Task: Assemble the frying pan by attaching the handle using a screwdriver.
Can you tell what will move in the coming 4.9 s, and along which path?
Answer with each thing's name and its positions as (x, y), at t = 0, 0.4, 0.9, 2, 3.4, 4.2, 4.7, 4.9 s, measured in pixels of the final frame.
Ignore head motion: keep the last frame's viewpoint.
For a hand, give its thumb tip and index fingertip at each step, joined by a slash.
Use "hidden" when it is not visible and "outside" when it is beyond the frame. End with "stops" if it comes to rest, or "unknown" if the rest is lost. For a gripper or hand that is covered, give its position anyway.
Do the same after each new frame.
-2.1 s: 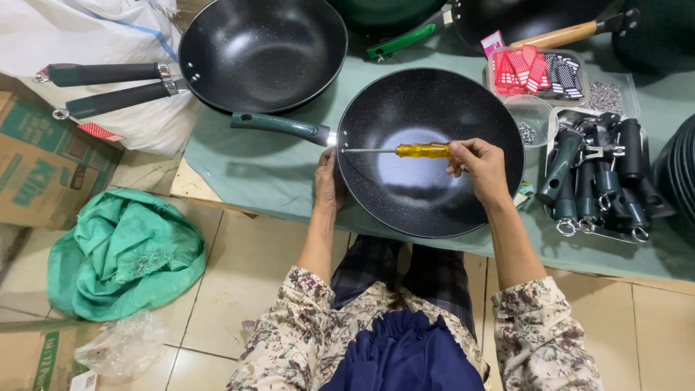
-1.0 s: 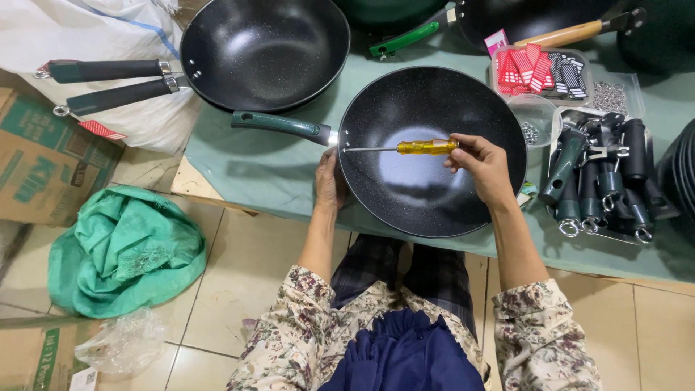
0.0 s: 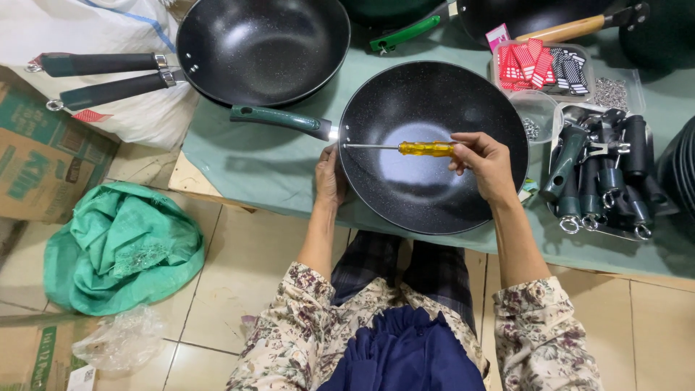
yellow-handled screwdriver: (409, 149) (410, 148) (411, 148) (409, 145) (414, 154) (565, 277) (551, 220) (548, 217)
left hand: (339, 146)/(342, 149) (338, 145)/(341, 146) (337, 145)/(339, 153) (338, 143)/(341, 140) (334, 158)/(338, 150) (555, 291)/(561, 279) (540, 243)/(540, 219) (538, 236)/(539, 208)
right hand: (454, 148)/(453, 137) (450, 154)/(451, 139) (454, 147)/(451, 144) (455, 140)/(453, 133) (458, 158)/(453, 154) (592, 322)/(599, 313) (543, 248)/(560, 241) (540, 245)/(555, 238)

